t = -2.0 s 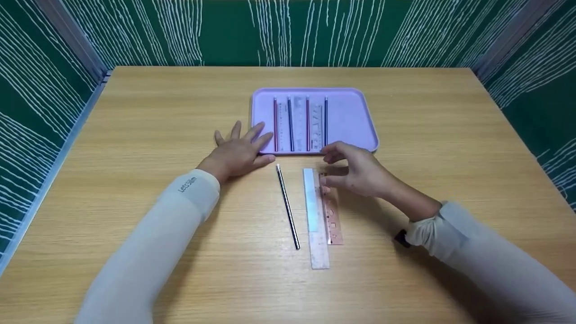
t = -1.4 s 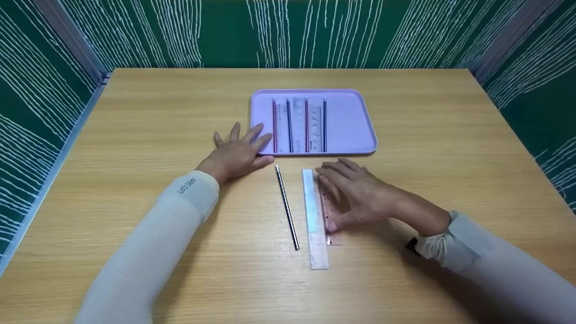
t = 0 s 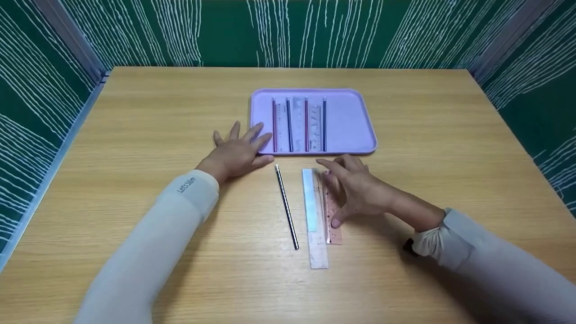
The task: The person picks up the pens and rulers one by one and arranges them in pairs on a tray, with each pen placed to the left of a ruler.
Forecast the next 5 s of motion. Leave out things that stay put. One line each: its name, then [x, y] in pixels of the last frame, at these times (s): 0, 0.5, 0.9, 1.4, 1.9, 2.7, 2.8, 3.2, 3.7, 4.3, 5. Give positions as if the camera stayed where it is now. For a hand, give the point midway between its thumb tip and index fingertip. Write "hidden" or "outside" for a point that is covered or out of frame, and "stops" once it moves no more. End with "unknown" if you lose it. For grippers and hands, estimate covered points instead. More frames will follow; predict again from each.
pink stencil ruler: [331, 207] [332, 203] [329, 194] [332, 193] [339, 181] [342, 161] [344, 155] [346, 138] [345, 129] [339, 121] [334, 123]
right hand: [336, 190] [337, 182] [341, 171] [342, 173] [350, 164] [353, 159] [354, 155] [358, 136] [359, 125] [356, 117] [350, 120]

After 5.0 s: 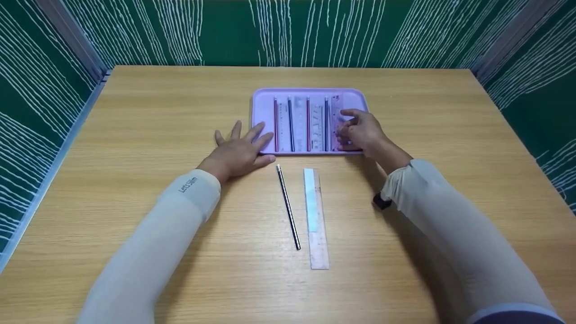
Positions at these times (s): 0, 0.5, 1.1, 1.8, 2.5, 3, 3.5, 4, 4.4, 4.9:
right hand: [352, 120] [350, 124] [349, 128] [352, 124] [335, 133] [320, 150] [308, 166] [299, 179] [295, 187] [299, 188]

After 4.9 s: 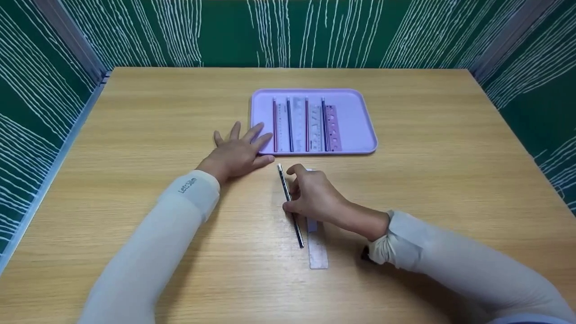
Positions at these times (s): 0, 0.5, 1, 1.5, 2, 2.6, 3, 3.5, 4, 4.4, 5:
dark striped pencil: [291, 206] [293, 206] [294, 203] [294, 201] [302, 188] [319, 174] [327, 157] [340, 139] [345, 129] [347, 121] [348, 117]
right hand: [297, 188] [300, 188] [300, 188] [300, 187] [308, 178] [327, 164] [336, 159] [350, 142] [355, 130] [358, 121] [358, 118]

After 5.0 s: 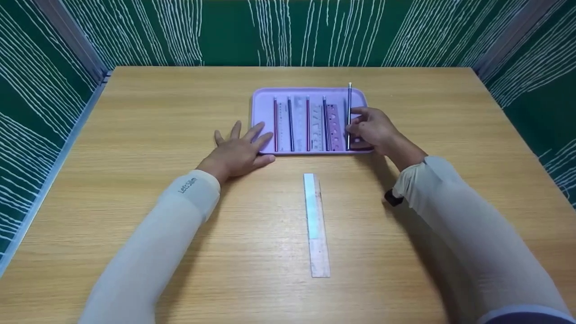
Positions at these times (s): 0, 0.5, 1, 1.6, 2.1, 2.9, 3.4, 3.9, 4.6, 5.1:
dark striped pencil: [349, 116] [343, 120] stops
right hand: [360, 117] [355, 122] [354, 125] [353, 127] [355, 125] [341, 143] [330, 164] [322, 184] [327, 192] [329, 185]

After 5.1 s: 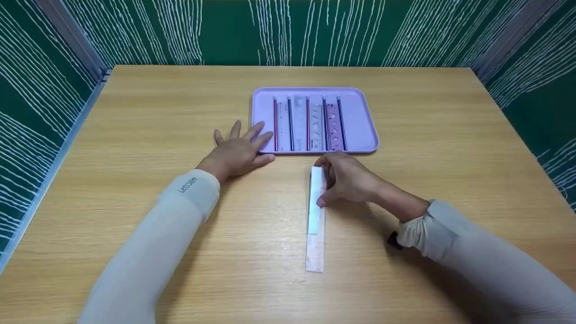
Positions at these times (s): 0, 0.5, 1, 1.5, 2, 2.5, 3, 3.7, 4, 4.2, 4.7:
clear ruler with blue strip: [317, 219] [319, 203] [325, 190] [336, 181] [338, 172] [347, 152] [357, 133] [358, 119] [357, 116] [356, 115] [351, 119]
right hand: [329, 184] [333, 168] [340, 164] [348, 153] [349, 162] [358, 145] [371, 128] [373, 113] [372, 109] [371, 109] [366, 113]

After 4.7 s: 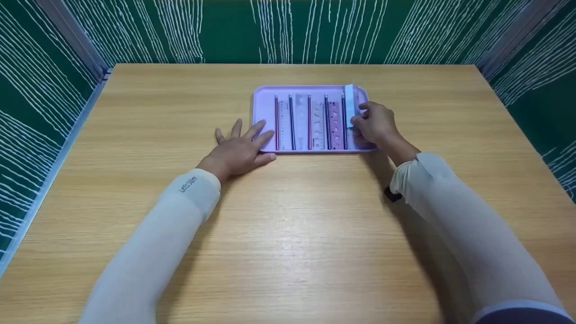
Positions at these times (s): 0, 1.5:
right hand: [368, 111] [387, 105]

